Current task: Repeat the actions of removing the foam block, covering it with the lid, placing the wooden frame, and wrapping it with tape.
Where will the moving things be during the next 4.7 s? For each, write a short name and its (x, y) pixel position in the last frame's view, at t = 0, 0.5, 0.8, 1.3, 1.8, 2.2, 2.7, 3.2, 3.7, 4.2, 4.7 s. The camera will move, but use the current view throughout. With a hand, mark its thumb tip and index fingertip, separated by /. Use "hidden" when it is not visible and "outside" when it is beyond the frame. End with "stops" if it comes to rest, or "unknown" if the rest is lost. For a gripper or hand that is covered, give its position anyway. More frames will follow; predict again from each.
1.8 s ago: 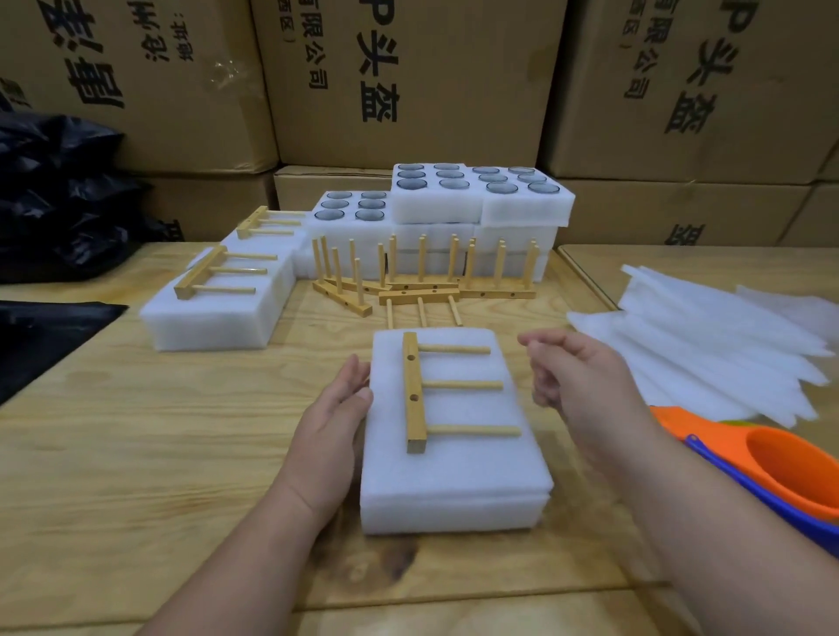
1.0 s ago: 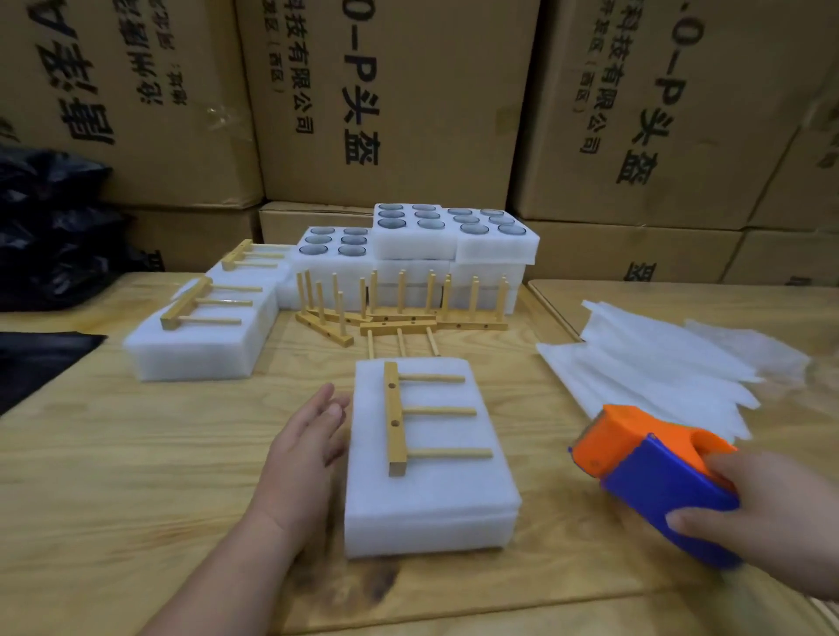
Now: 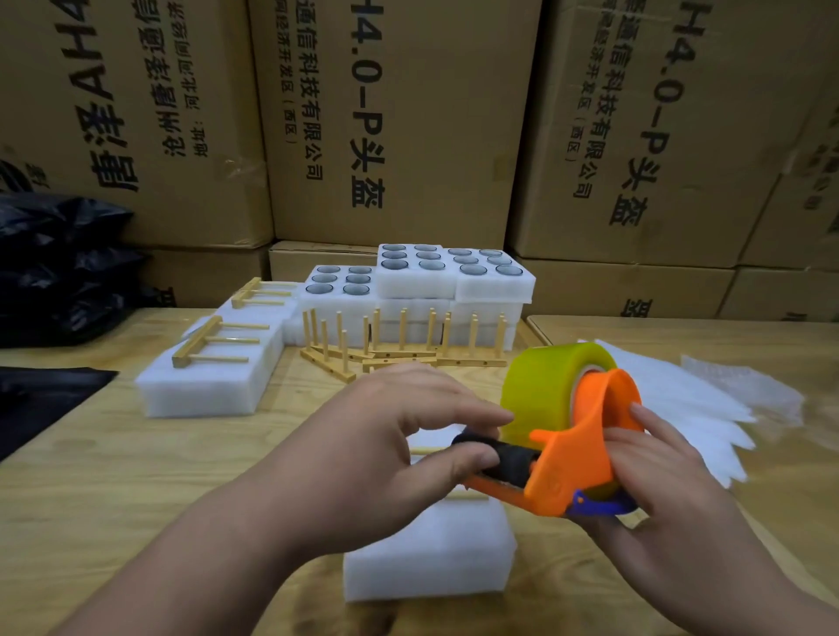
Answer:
orange and blue tape dispenser: (564, 433) (507, 447) (508, 416) (504, 391) (535, 389) (582, 401) (604, 393) (573, 383) (548, 358) (528, 355) (528, 352)
white foam block with lid: (430, 525) (430, 525) (430, 525) (430, 525) (430, 525) (430, 525) (430, 525) (430, 525) (430, 525) (430, 525) (420, 499)
left hand: (496, 450)/(516, 415) (442, 369)/(443, 384) (432, 359)/(436, 385) (411, 354)/(412, 375) (379, 343)/(376, 359) (332, 342)/(324, 359) (301, 358)/(300, 369) (314, 443)/(314, 449) (330, 464)/(331, 474) (333, 471)/(339, 489) (349, 473)/(342, 494)
right hand: (558, 507)/(553, 470) (525, 518)/(521, 477) (529, 379)/(540, 417) (493, 354)/(522, 385) (522, 359)/(555, 383) (563, 371)/(603, 399) (586, 360)/(617, 392) (538, 351)/(576, 369) (503, 332)/(550, 341) (491, 325)/(523, 333) (492, 319)/(524, 328)

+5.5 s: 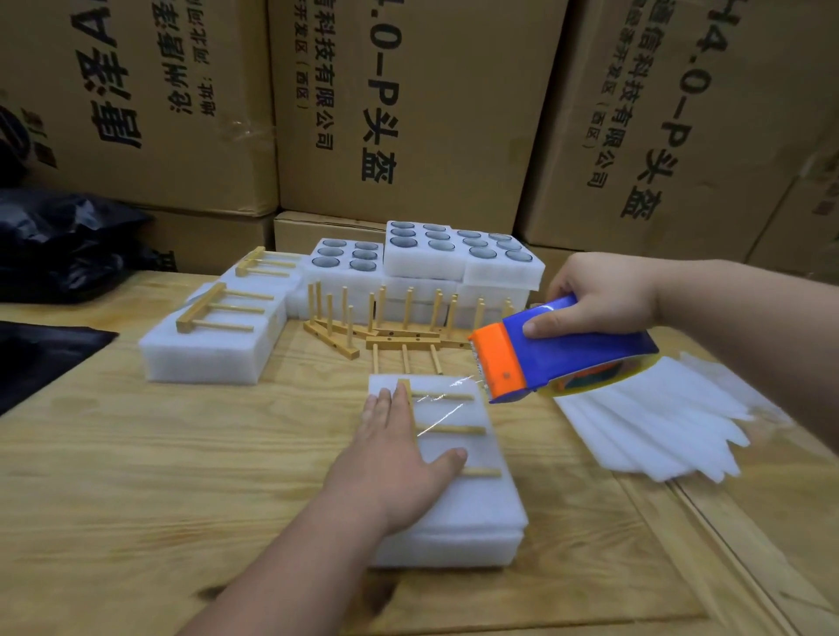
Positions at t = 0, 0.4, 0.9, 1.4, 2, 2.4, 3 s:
orange and blue tape dispenser: (564, 351) (574, 382) (568, 399) (567, 406) (574, 418) (571, 437) (583, 444)
white foam block with lid: (450, 472) (445, 476) (446, 474) (443, 476) (430, 478) stops
left hand: (458, 442)/(395, 373) (485, 457)/(411, 364) (515, 461)/(448, 381) (523, 482)/(459, 385) (512, 479)/(465, 389) stops
right hand: (521, 324)/(569, 330) (525, 352)/(564, 366) (522, 371)/(565, 379) (524, 376)/(569, 390) (530, 382)/(575, 401) (539, 399)/(571, 420) (554, 408)/(591, 428)

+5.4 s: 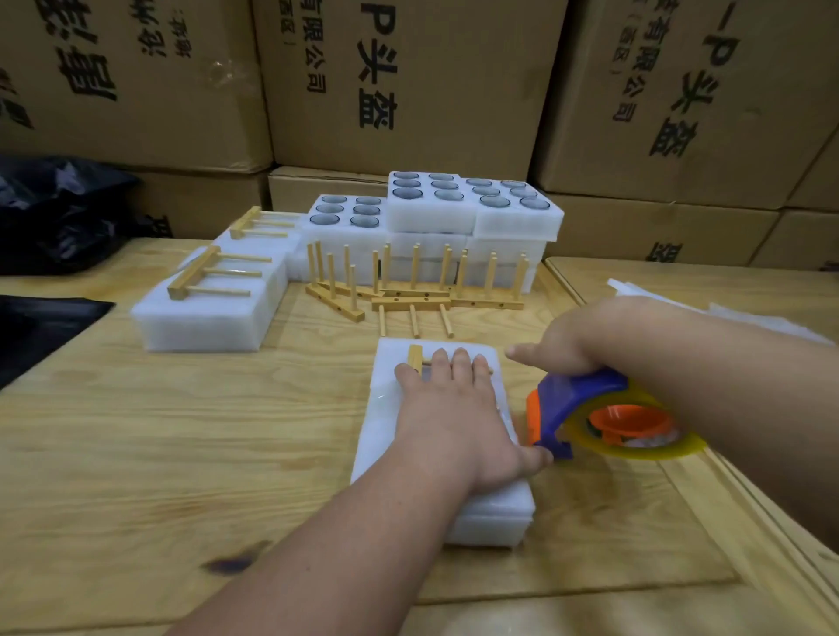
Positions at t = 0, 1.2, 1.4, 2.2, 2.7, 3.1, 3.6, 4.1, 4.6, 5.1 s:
orange and blue tape dispenser: (610, 417) (716, 489) stops
white foam block with lid: (443, 443) (448, 442) (447, 442) (444, 445) (456, 450) (442, 443) (379, 442) (176, 420) (132, 409) (141, 401)
wooden three-peg frame: (429, 397) (431, 396) (431, 395) (431, 398) (456, 404) (432, 393) (370, 390) (165, 378) (118, 368) (126, 362)
left hand: (549, 449)/(479, 348) (536, 440)/(477, 351) (533, 434)/(478, 352) (504, 400)/(477, 352) (534, 438)/(510, 335) (514, 543)/(530, 428) (442, 534)/(463, 444) (247, 504)/(265, 407) (178, 498)/(205, 411) (193, 498)/(220, 408)
right hand: (504, 348)/(547, 360) (529, 406)/(499, 386) (525, 407)/(491, 407) (515, 392)/(505, 383) (527, 409)/(512, 408) (527, 411)/(509, 408) (525, 414)/(506, 415) (525, 418)/(506, 419) (525, 416)/(503, 418) (503, 414)/(503, 396)

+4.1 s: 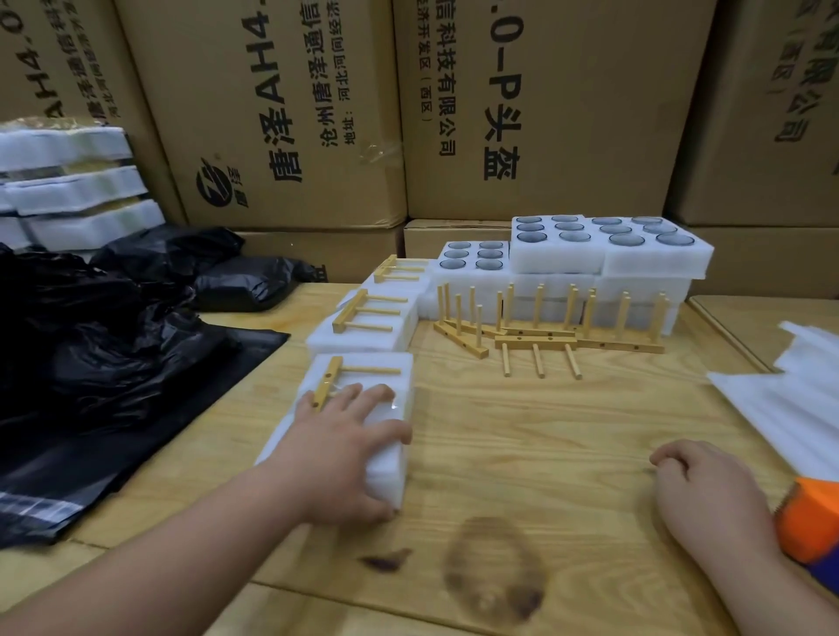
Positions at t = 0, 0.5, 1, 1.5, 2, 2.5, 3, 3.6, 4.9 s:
white foam block with lid: (343, 430) (314, 418) (319, 414) (306, 416) stops
wooden three-peg frame: (334, 396) (302, 385) (308, 381) hidden hidden hidden hidden (300, 383) (300, 383)
foam block holding six glass cups: (556, 244) (556, 244) (556, 244) (556, 244) (561, 242) (559, 242) (556, 241) (589, 256) (569, 452)
left hand: (394, 512)/(408, 428) (341, 496)/(361, 426) (354, 498)/(372, 425) (513, 309)/(521, 292) (557, 286)/(567, 260) (555, 270)/(572, 238) (539, 261)/(554, 241) (580, 325)/(589, 280) (623, 459)/(608, 401)
right hand: (673, 474)/(648, 472) (673, 472)/(645, 470) (645, 466)/(643, 447) (603, 454)/(616, 416) (592, 461)/(604, 422) (591, 479)/(612, 465) (594, 459)/(608, 419) (601, 450)/(617, 415) (641, 439)/(620, 447)

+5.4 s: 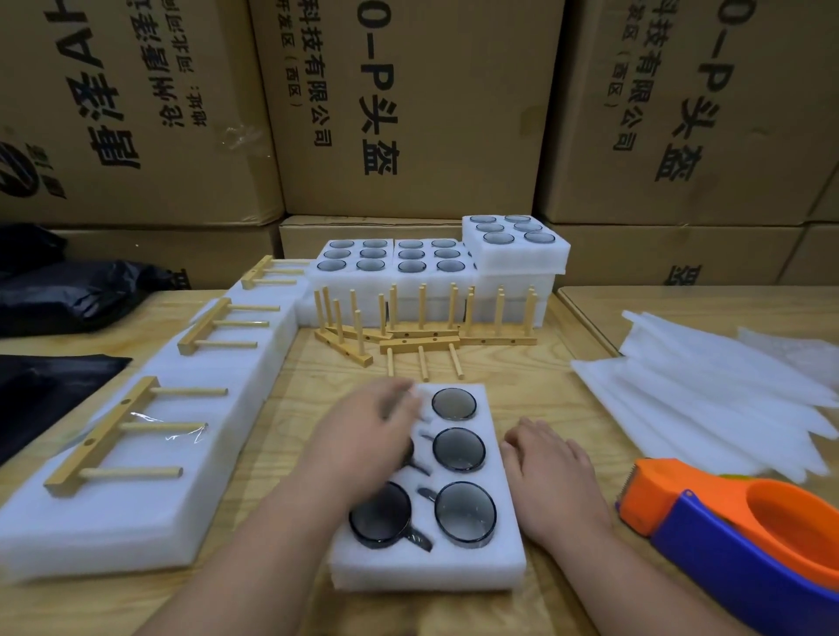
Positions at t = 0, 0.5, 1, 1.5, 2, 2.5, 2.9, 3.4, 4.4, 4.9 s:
foam block holding six glass cups: (427, 483) (427, 483) (427, 483) (427, 483) (427, 483) (427, 483) (427, 483) (426, 501) (447, 498) (447, 498)
thin white foam lid sheet: (734, 358) (734, 358) (713, 346) (699, 331) (469, 347) (421, 454) (420, 460) (429, 463) (445, 465) (445, 465)
left hand: (419, 393)/(415, 377) (350, 451)/(373, 433) (346, 451)/(354, 451) (349, 446)/(359, 446) (352, 440)/(345, 456) (347, 435)/(357, 448) (343, 422)/(360, 425) (350, 427)/(375, 409) (346, 438)/(376, 427) (335, 357)/(335, 349)
right hand: (511, 444)/(505, 458) (503, 446)/(496, 429) (673, 359)/(723, 316) (751, 344)/(741, 344) (540, 415)/(512, 355) (497, 552)/(455, 484) (459, 573)/(446, 504) (496, 447)/(477, 417) (533, 445)/(512, 422) (537, 448)/(516, 429)

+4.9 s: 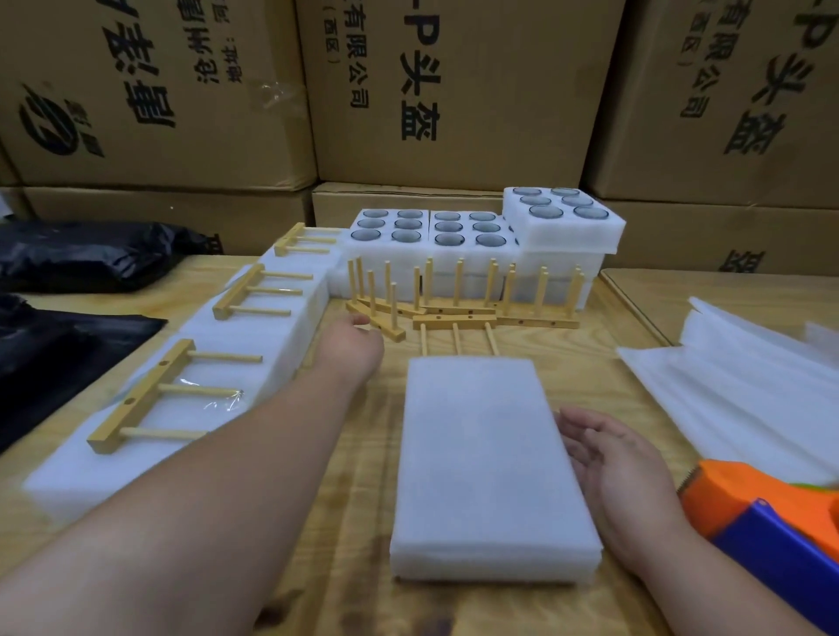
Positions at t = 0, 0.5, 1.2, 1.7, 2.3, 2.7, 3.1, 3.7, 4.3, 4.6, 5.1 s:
orange and blue tape dispenser: (773, 531) (773, 531) (773, 531) (773, 531) (773, 531) (773, 531) (773, 531) (773, 531) (773, 531) (798, 556) (746, 469)
foam block holding six glass cups: (489, 483) (489, 483) (489, 483) (489, 483) (489, 483) (489, 483) (489, 483) (497, 500) stops
wooden three-peg frame: (375, 312) (375, 311) (431, 290) (469, 410) (470, 417) (468, 415) (468, 415) (476, 424) (474, 428) (476, 429) (499, 451)
left hand: (370, 330)/(369, 321) (377, 323)/(374, 296) (460, 323)/(445, 307) (510, 467)/(509, 430) (513, 494)/(506, 405) (368, 432)/(369, 399) (389, 448)/(397, 428) (506, 487)/(487, 397) (489, 494)/(494, 461) (488, 499)/(496, 463) (549, 498)/(547, 394)
right hand: (582, 438)/(560, 416) (582, 443)/(560, 421) (580, 442)/(556, 421) (579, 441)/(555, 422) (575, 436)/(553, 422) (574, 439)/(551, 422) (574, 428)/(546, 427) (541, 426)/(542, 398) (588, 396)/(577, 380) (740, 492)/outside (760, 577)/(810, 576)

